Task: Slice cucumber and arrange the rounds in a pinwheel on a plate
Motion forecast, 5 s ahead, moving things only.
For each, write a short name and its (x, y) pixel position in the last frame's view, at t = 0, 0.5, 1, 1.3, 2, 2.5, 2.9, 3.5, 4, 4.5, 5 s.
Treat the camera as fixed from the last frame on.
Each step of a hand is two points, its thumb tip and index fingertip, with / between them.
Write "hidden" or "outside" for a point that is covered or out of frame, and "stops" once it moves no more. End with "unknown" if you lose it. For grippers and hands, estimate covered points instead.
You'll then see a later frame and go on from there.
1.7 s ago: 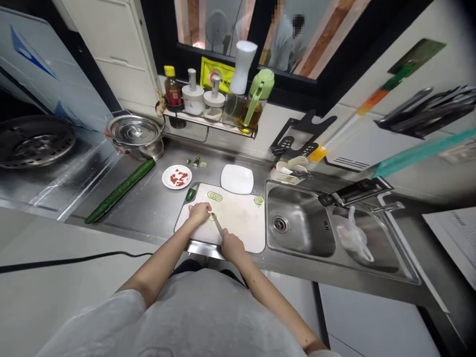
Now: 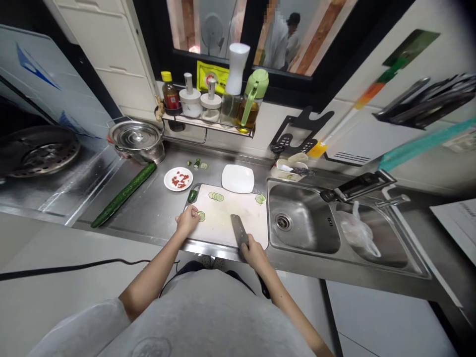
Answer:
kitchen knife: (240, 234) (242, 234) (248, 235) (248, 234) (247, 233) (237, 230) (228, 227) (231, 229) (225, 231) stops
left hand: (198, 216)/(197, 212) (202, 209)/(203, 207) (220, 197)/(223, 194) (221, 197)/(223, 197) (222, 197)/(224, 196) (211, 210)/(211, 210) (211, 210)/(209, 211) (214, 213)/(213, 214) stops
right hand: (245, 244)/(245, 239) (247, 243)/(246, 237) (252, 244)/(252, 240) (252, 244)/(251, 240) (252, 243)/(251, 239) (242, 239)/(241, 236) (234, 237)/(233, 234) (237, 238)/(237, 236) (233, 241)/(230, 238) stops

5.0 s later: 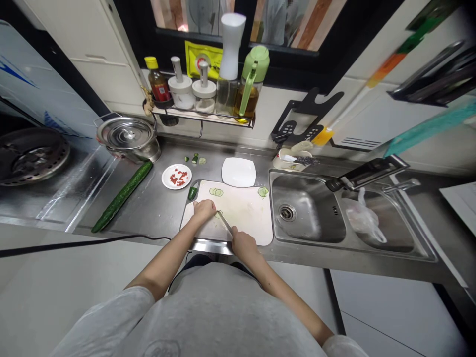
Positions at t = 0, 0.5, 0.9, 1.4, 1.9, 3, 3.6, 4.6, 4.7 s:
kitchen knife: (227, 226) (226, 226) (227, 227) (236, 234) (240, 232) (240, 230) (240, 232) (237, 229) (236, 230)
cucumber slice: (219, 214) (219, 214) (220, 214) (221, 214) (207, 213) hidden hidden hidden hidden
cucumber slice: hidden hidden hidden hidden hidden (220, 193) (222, 193) (222, 218) (221, 219)
left hand: (213, 210)/(214, 212) (213, 210)/(214, 212) (213, 210)/(214, 211) (215, 213)/(218, 211) (207, 212)/(205, 213) (216, 197)/(215, 193) (217, 193)/(219, 192) (215, 215)/(219, 213) (215, 215)/(218, 213)
right hand: (237, 238)/(233, 233) (237, 239)/(231, 232) (239, 242)/(234, 235) (245, 247)/(242, 242) (248, 242)/(246, 240) (248, 242)/(244, 239) (249, 243)/(245, 239) (245, 242)/(243, 238) (244, 242)/(242, 239)

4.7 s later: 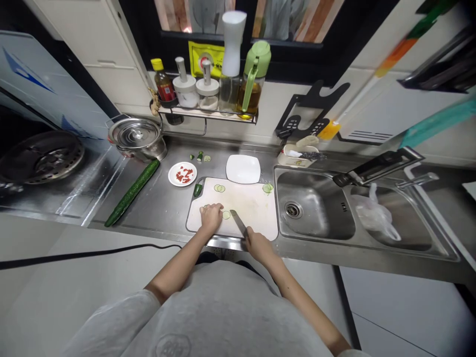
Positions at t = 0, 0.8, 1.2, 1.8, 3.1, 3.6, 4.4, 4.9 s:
kitchen knife: (241, 225) (236, 227) (236, 226) (236, 226) (235, 228) (238, 233) (251, 233) (250, 228)
cucumber slice: (227, 215) (227, 215) (227, 215) (227, 215) (226, 214) (227, 215) (214, 216) (206, 213)
left hand: (220, 211)/(223, 209) (216, 211)/(215, 206) (208, 213)/(207, 207) (207, 213)/(203, 207) (224, 214)/(223, 211) (225, 214)/(225, 212) (212, 216)/(213, 216) (203, 213)/(204, 210)
right hand: (249, 237)/(247, 235) (244, 239)/(242, 235) (244, 238)/(242, 235) (244, 239)/(242, 235) (243, 240)/(240, 235) (249, 248)/(245, 242) (258, 245)/(256, 241) (257, 240)/(255, 236)

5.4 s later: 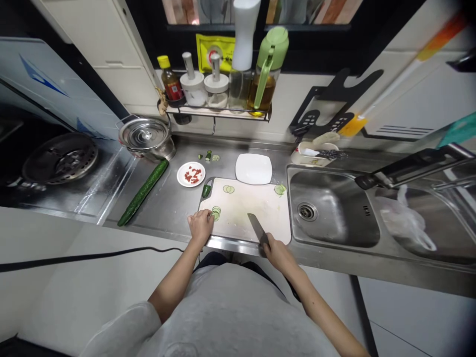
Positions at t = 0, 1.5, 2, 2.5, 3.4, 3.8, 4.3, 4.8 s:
kitchen knife: (260, 231) (258, 230) (258, 230) (258, 229) (258, 229) (258, 228) (248, 227) (247, 228)
cucumber slice: (231, 189) (231, 189) (231, 189) (231, 189) (232, 191) (239, 214) stops
right hand: (266, 244)/(265, 239) (265, 242)/(264, 239) (265, 241)/(264, 239) (265, 240)/(264, 237) (265, 239)/(263, 236) (265, 239)/(264, 236) (257, 240)/(254, 235) (257, 239)/(253, 234)

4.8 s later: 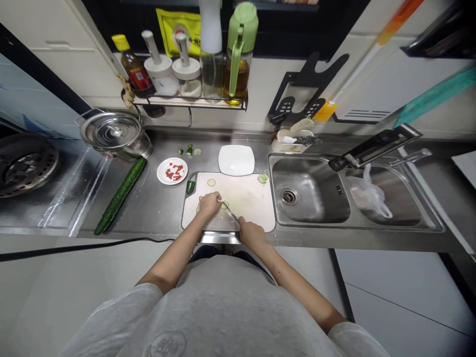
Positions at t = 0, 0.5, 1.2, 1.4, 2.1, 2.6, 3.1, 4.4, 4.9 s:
kitchen knife: (234, 218) (233, 218) (239, 221) (242, 223) (248, 215) (246, 214) (249, 214) (235, 218) (234, 218)
cucumber slice: (225, 205) (224, 205) (224, 206) (225, 205) (211, 213) (202, 212) hidden hidden hidden
cucumber slice: (211, 182) (211, 182) (211, 182) (211, 182) (211, 182) (211, 182) (211, 182) (223, 207) (223, 207)
left hand: (219, 202)/(220, 200) (219, 202)/(220, 200) (220, 203)/(221, 200) (221, 204)/(222, 202) (210, 212)/(209, 213) (197, 212)/(198, 211) (210, 185)/(209, 180) (217, 204)/(219, 202) (217, 204)/(219, 202)
right hand: (245, 228)/(241, 224) (245, 227)/(240, 222) (254, 235)/(248, 228) (255, 236)/(251, 230) (255, 224)/(254, 219) (253, 222)/(251, 218) (256, 223)/(254, 218) (245, 229)/(242, 224) (245, 230)/(240, 224)

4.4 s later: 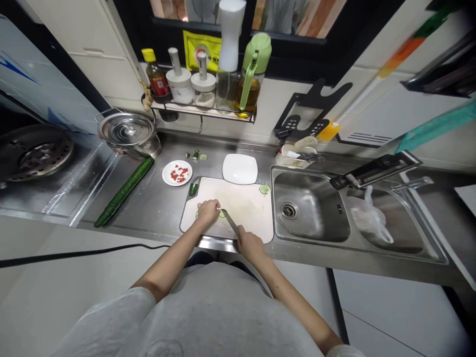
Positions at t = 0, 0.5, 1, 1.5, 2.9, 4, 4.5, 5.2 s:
kitchen knife: (233, 225) (232, 225) (231, 225) (232, 227) (247, 226) (261, 213) (266, 214) (267, 213)
square white plate: (240, 169) (240, 169) (240, 169) (240, 169) (240, 169) (240, 169) (240, 169) (239, 178)
left hand: (216, 210)/(219, 208) (217, 209)/(219, 208) (218, 210)/(219, 208) (217, 210)/(219, 208) (222, 215)/(225, 215) (206, 192)/(207, 188) (225, 174)/(223, 169) unknown
right hand: (242, 237)/(239, 232) (242, 238)/(238, 232) (241, 238)/(236, 231) (242, 240)/(237, 233) (253, 236)/(252, 232) (266, 224)/(262, 219) (269, 222)/(265, 218) (271, 222)/(274, 213)

